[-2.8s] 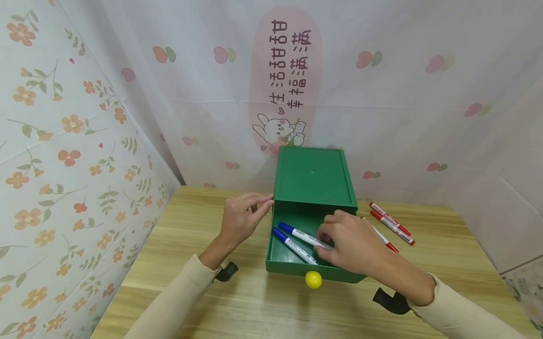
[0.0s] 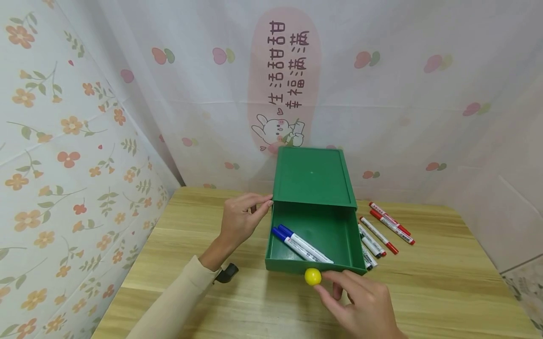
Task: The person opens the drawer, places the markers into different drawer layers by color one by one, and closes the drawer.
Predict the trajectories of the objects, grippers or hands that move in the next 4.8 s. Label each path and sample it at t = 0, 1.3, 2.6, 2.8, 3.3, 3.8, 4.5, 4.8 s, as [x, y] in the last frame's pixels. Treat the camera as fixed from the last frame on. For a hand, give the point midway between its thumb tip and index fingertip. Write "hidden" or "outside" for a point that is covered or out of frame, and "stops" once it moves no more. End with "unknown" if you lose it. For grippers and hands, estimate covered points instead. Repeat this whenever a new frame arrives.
green top drawer with yellow knob: [315, 243] [313, 222] [313, 212] stops
green middle drawer with yellow knob: hidden [303, 232] [303, 232] [303, 232] [309, 228] [308, 229] [309, 237] [309, 244]
right hand: [320, 288] [320, 241] [320, 228] [319, 236] [310, 240] [310, 238] [310, 257] [311, 270]

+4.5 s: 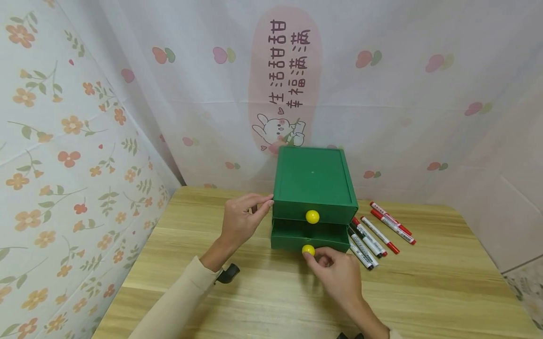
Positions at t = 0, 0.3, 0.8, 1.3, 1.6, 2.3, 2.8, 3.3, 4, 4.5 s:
green middle drawer with yellow knob: [310, 237] [310, 244] [311, 251] [311, 256] stops
right hand: [311, 257] [312, 270] [313, 286] [314, 300] [315, 302] [359, 262] [362, 248] [361, 253] [364, 253] [375, 251]

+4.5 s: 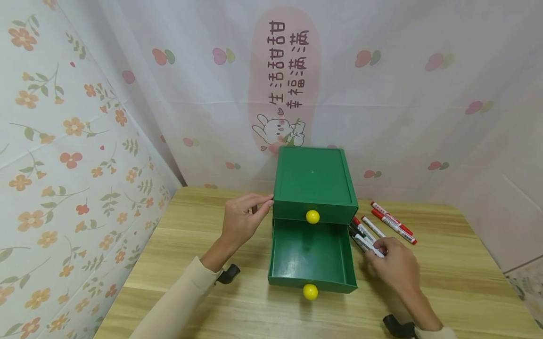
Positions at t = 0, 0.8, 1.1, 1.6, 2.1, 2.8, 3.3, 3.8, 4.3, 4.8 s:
black-capped white marker: [369, 246] [379, 251] [367, 249] [337, 243] [316, 241] [306, 251] [297, 265] stops
right hand: [376, 251] [393, 263] [382, 261] [351, 252] [326, 248] [317, 256] [312, 266] [312, 267] [341, 247] [367, 233]

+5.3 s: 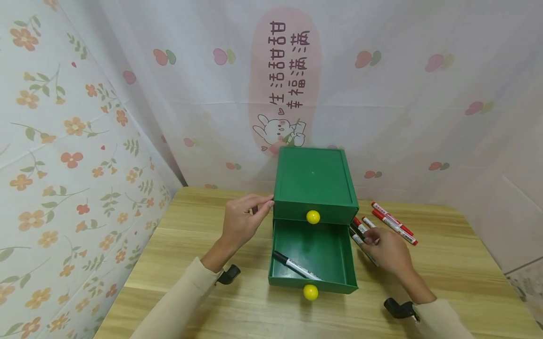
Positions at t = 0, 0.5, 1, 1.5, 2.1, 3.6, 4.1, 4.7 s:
black-capped white marker: [362, 245] [361, 243] [361, 243] [364, 243] [373, 243] [329, 247] [315, 246] [309, 252]
right hand: [367, 242] [365, 247] [366, 246] [368, 246] [378, 247] [337, 252] [321, 251] [316, 255]

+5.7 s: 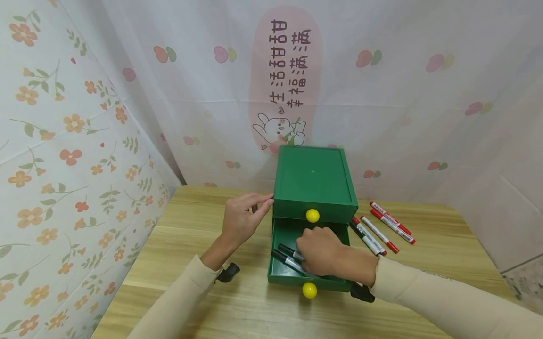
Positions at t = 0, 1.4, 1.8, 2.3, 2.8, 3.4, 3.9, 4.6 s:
left hand: [276, 199] [275, 200] [275, 199] [275, 199] [275, 199] [277, 203] [276, 212] [275, 217]
right hand: [308, 263] [366, 232] [365, 232] [364, 236] stops

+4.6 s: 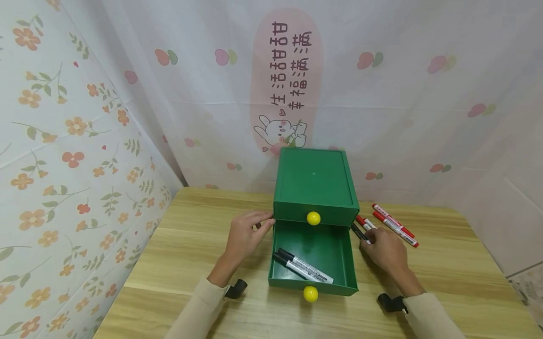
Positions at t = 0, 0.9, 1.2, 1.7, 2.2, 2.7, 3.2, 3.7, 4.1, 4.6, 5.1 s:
black-capped white marker: [362, 236] [365, 237] [367, 236] [369, 236] [373, 231] [377, 228] [379, 227] [383, 224] [385, 225] [389, 226] [388, 237]
right hand: [367, 241] [369, 239] [370, 238] [371, 236] [374, 232] [379, 229] [383, 229] [389, 229] [392, 229] [396, 232] [395, 242]

